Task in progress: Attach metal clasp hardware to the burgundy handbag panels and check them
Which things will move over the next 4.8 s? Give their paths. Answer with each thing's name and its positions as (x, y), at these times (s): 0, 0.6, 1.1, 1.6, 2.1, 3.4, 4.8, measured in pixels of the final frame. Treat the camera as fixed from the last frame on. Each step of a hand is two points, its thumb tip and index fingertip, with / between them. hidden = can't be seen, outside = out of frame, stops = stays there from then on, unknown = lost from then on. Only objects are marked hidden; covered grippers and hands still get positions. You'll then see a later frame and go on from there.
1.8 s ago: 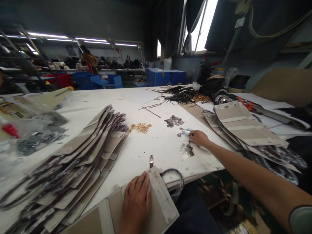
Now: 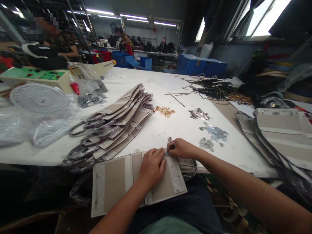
square metal clasp washer: hidden hidden hidden hidden (202, 145) (173, 162) (172, 164)
left hand: (164, 160)/(166, 151) (164, 160)/(166, 150) (166, 153)/(169, 151) (166, 151)/(169, 151) (166, 151)/(168, 150) (167, 153)/(168, 153) (166, 153)/(168, 152)
right hand: (171, 152)/(167, 153) (171, 151)/(168, 151) (171, 150)/(170, 151) (195, 128)/(193, 133) (204, 149)/(201, 143) (175, 162)/(173, 164) (173, 163)/(171, 162)

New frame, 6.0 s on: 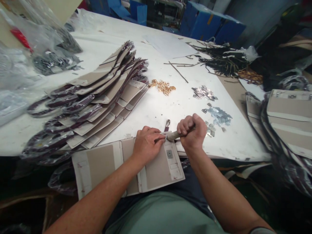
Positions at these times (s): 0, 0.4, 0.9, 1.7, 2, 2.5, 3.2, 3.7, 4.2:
burgundy handbag panel with beige backing: (129, 167) (128, 168) (130, 174) (132, 173) (132, 174) (132, 171) (131, 174) (131, 173) (130, 168)
hand tool with wrapped handle: (177, 134) (171, 137) (169, 136) (167, 134) (170, 138) hidden hidden hidden hidden
left hand: (164, 139)/(166, 138) (162, 137)/(160, 135) (162, 132)/(159, 132) (162, 137)/(156, 138) (163, 137)/(157, 138) (163, 137)/(160, 132) (171, 171)/(172, 157) (170, 166)/(172, 159) (171, 159)/(172, 154)
right hand: (194, 114)/(193, 128) (169, 121)/(172, 138) (150, 127)/(162, 142) (170, 117)/(174, 134) (168, 119)/(175, 136) (171, 148)/(170, 146) (178, 151)/(178, 151) (180, 153)/(173, 152) (178, 153)/(173, 152)

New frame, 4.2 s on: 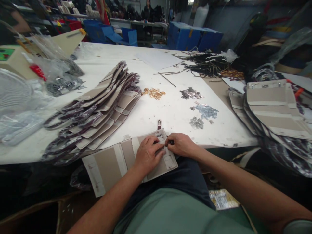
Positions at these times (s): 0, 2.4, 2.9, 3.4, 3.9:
left hand: (164, 151)/(164, 147) (168, 162)/(164, 150) (165, 157)/(163, 144) (164, 156)/(163, 144) (164, 153)/(162, 144)
right hand: (170, 146)/(166, 146) (157, 146)/(160, 149) (164, 148)/(160, 148) (164, 147)/(159, 147) (164, 147)/(162, 147)

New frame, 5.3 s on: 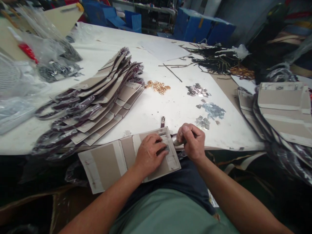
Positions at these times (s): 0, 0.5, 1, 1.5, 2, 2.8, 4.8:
hand tool with wrapped handle: (178, 140) (178, 137) (166, 141) (168, 145) (156, 149) (192, 169) hidden
left hand: (167, 150)/(167, 146) (167, 151)/(167, 146) (166, 150)/(165, 142) (165, 153)/(164, 143) (164, 151)/(163, 139) (164, 152)/(163, 143) unknown
right hand: (185, 126)/(185, 139) (193, 118)/(193, 132) (160, 133)/(168, 146) (164, 134)/(170, 150) (144, 147)/(157, 157) (186, 154)/(190, 171) unknown

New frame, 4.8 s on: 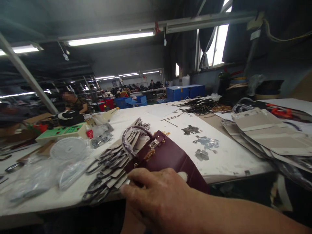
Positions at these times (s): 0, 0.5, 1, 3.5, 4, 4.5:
right hand: (128, 214)/(127, 200) (168, 131)/(167, 133) (179, 133)/(177, 133) unknown

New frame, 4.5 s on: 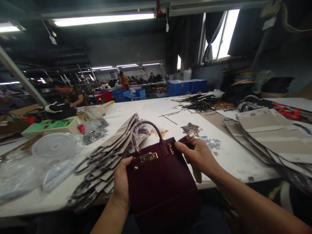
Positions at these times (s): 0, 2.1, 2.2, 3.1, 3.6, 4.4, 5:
burgundy handbag panel with beige backing: (162, 189) (177, 208) (196, 216) (188, 192) (187, 189) (184, 188) (191, 193)
hand tool with wrapped handle: (196, 170) hidden (196, 180) (169, 162) (163, 175) (148, 176) (159, 180)
left hand: (136, 159)/(146, 153) (154, 233)/(163, 201) (162, 216)/(164, 201) (161, 189)/(162, 191) stops

